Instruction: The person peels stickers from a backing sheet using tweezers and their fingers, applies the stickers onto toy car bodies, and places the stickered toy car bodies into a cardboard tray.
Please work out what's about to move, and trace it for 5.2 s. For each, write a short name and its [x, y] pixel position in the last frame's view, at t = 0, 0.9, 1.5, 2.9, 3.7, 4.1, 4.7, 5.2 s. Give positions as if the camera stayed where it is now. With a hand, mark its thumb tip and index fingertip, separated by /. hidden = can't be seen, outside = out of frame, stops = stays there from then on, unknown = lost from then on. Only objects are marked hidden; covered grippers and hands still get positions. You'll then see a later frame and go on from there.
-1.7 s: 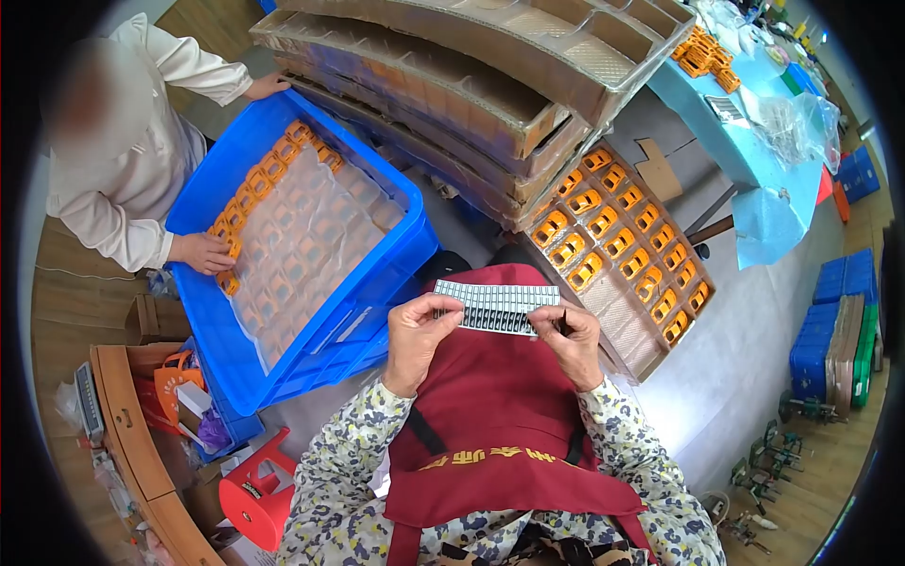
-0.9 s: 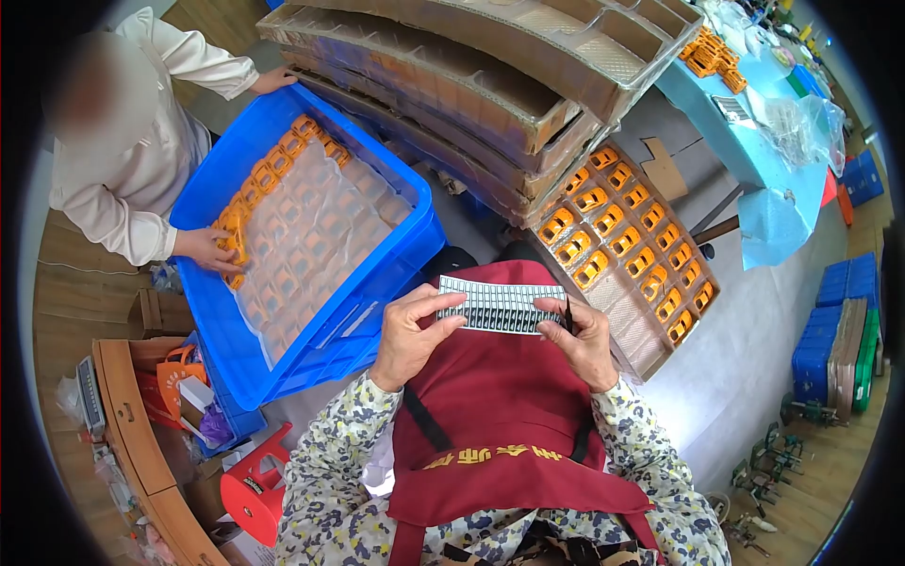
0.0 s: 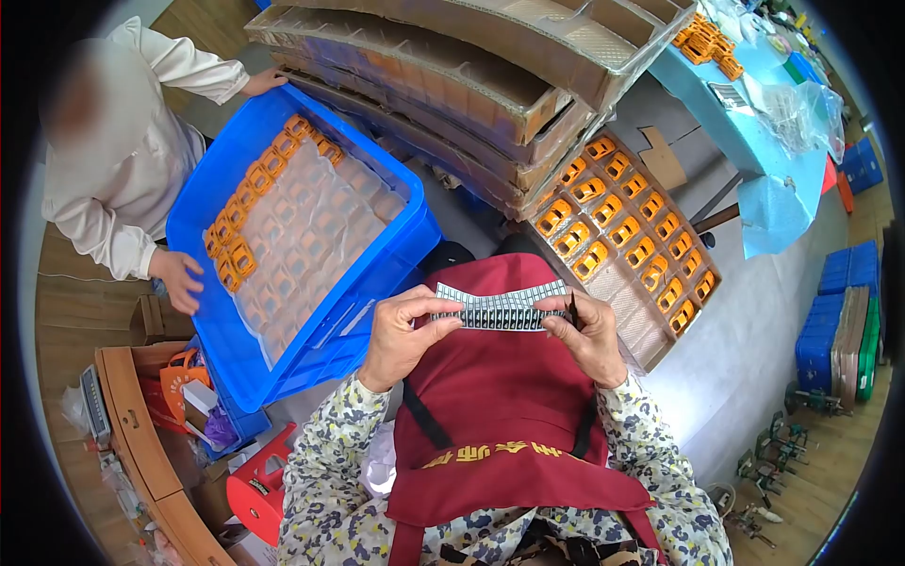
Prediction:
sticker backing sheet: [499, 310] [494, 304] [500, 292] [493, 314] [498, 309] [503, 310] [501, 317] [503, 320]
black tweezers: [573, 310] [580, 329] [489, 345] [503, 343] [499, 338] [511, 336] [538, 315] [540, 316]
left hand: [454, 327]/[459, 310] [457, 320]/[458, 312] [468, 324]/[469, 321] [470, 326]/[470, 323] [481, 324]/[481, 317] [483, 322]/[483, 316] stops
right hand: [543, 322]/[538, 309] [544, 322]/[561, 295] [490, 328]/[489, 312] [507, 326]/[506, 314] [511, 324]/[508, 314] [519, 323]/[515, 313] [520, 321]/[523, 309] [524, 320]/[520, 306]

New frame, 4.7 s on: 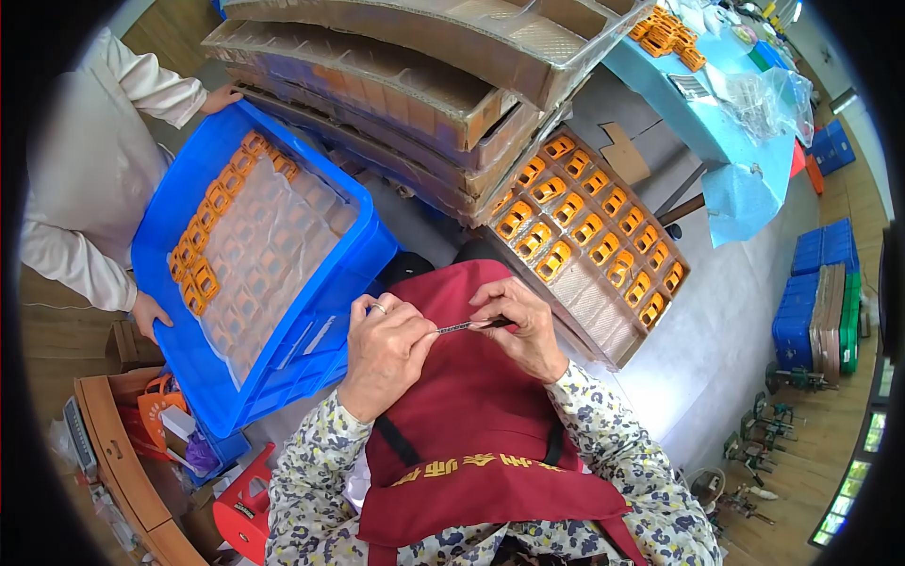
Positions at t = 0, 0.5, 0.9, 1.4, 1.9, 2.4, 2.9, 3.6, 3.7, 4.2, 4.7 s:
sticker backing sheet: [455, 328] [459, 332] [461, 347] [460, 354] [423, 342] [420, 339] [412, 362] [427, 381] [437, 388] [466, 381] [416, 344]
black tweezers: [493, 324] [496, 325] [498, 326] [767, 165] [451, 350] [461, 342] [458, 346] [467, 350] [499, 330] [719, 167] [456, 347]
left hand: [434, 331]/[430, 331] [440, 332]/[434, 336] [431, 343]/[429, 337] [422, 339]/[418, 341] [425, 346]/[423, 339] [415, 341]/[417, 336] [410, 345]/[414, 339] [427, 354]/[436, 346] [426, 350]/[434, 344] [417, 334]/[423, 332] [402, 319]/[408, 315]
right hand: [476, 331]/[478, 319] [479, 330]/[473, 316] [491, 335]/[486, 319] [751, 140]/[739, 107] [465, 349]/[448, 330] [467, 342]/[459, 327] [447, 350]/[441, 341] [452, 357]/[452, 348] [460, 341]/[462, 328] [728, 156]/[711, 132] [455, 343]/[445, 323]

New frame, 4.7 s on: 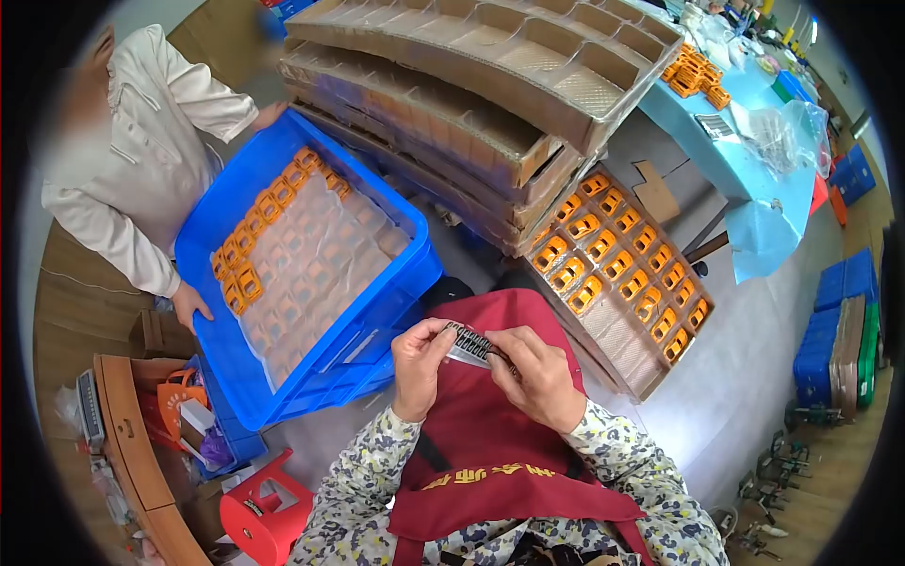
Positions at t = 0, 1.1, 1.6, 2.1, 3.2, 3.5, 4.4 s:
sticker backing sheet: [474, 345] [474, 356] [474, 361] [476, 364] [338, 267] [344, 279] [344, 279]
black tweezers: [501, 357] [478, 341] [475, 342] [475, 343] [464, 321] [465, 320] [528, 357]
orange toy car body: [249, 283] [249, 283] [249, 283] [249, 283] [249, 283] [246, 280] [448, 356]
tiny sticker: hidden hidden hidden hidden [446, 309] [449, 305] [510, 341]
left hand: [452, 331]/[458, 328] [458, 338]/[466, 336] [457, 339]/[462, 338] [457, 340]/[462, 339] [302, 274]/[304, 275] [249, 294]/[249, 288] [443, 371]/[445, 354]
right hand: [499, 353]/[494, 334] [498, 356]/[488, 336] [496, 362]/[486, 335] [494, 360]/[486, 337] [475, 332]/[462, 323] [472, 334]/[461, 322] [537, 369]/[523, 355]

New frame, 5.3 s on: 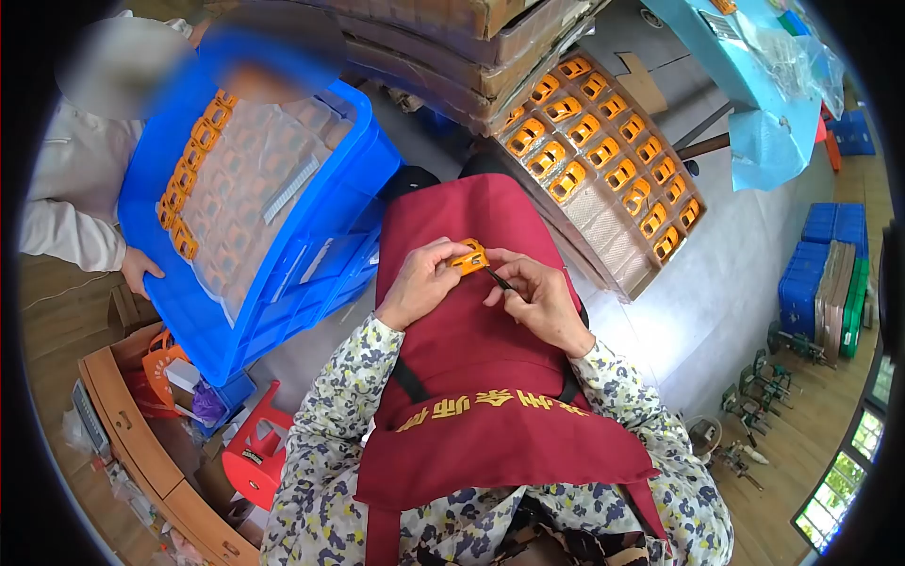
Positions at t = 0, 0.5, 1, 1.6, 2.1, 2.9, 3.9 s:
black tweezers: [501, 282] [498, 286] [497, 287] [495, 288] [496, 290] [544, 261] [613, 223]
orange toy car body: [468, 258] [469, 260] [468, 261] [468, 261] [466, 261] [499, 265] [603, 214]
left hand: [457, 269]/[468, 253] [458, 272]/[472, 255] [459, 273]/[474, 255] [458, 273]/[471, 255] [458, 273]/[470, 256] [496, 296]/[490, 283] [582, 252]/[608, 228]

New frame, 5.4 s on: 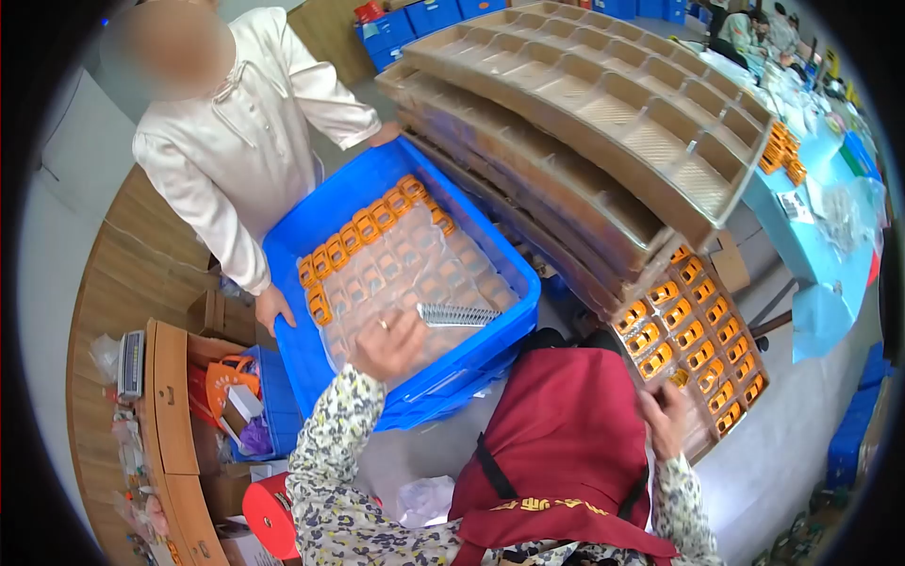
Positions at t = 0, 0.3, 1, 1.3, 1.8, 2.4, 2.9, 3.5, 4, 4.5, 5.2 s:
sticker backing sheet: [455, 316] [528, 394] [570, 430] [568, 434] [566, 432] [563, 431] [560, 437] [558, 434] [555, 434] [558, 437] [552, 441]
black tweezers: hidden hidden [605, 432] [605, 432] [631, 411] [627, 405] [587, 433] [578, 429] stops
left hand: [412, 327]/[419, 319] [481, 416]/[497, 426] [564, 431]/[565, 411] [566, 425]/[570, 421] [562, 414]/[567, 412] [558, 412]/[563, 411] [550, 413]/[556, 411] [555, 414]/[557, 412] [554, 414]/[556, 413] [549, 413]/[552, 413] [552, 421]/[555, 422]
right hand: [642, 397]/[643, 400] [578, 415]/[587, 390] [583, 438]/[589, 434] [582, 440]/[587, 436] [620, 415]/[619, 399] [626, 419]/[626, 399] [588, 441]/[590, 421] [585, 440]/[587, 420] [582, 441]/[584, 422] [579, 438]/[575, 420] [580, 448]/[577, 429]

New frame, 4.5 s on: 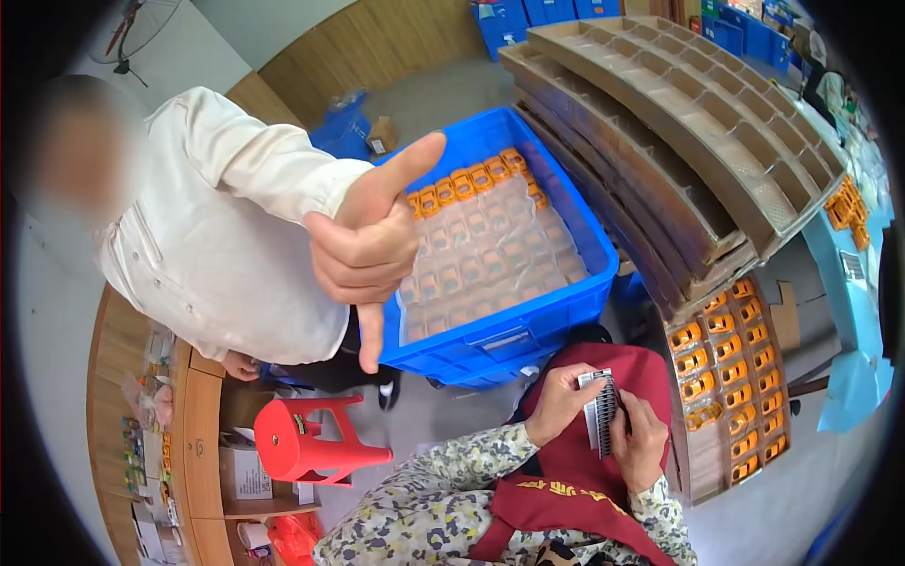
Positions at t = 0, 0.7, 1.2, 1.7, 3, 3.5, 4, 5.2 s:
sticker backing sheet: [600, 412] [595, 412] [598, 411] [597, 413] [481, 274] stops
black tweezers: [622, 408] [619, 405] [619, 403] [619, 400] [619, 375] [610, 370] [617, 369] [634, 426]
orange toy car body: [400, 245] [400, 245] [400, 245] [400, 245] [400, 245] [399, 242] [392, 210] [625, 396]
tiny sticker: hidden hidden hidden hidden [609, 355] [602, 353] [609, 350] [629, 406]
left hand: [601, 379]/[604, 381] [603, 386]/[605, 388] [604, 382]/[607, 384] [603, 383]/[604, 387] [448, 268]/[447, 268] [398, 258]/[399, 256] [393, 217]/[391, 213] [613, 406]/[626, 400]

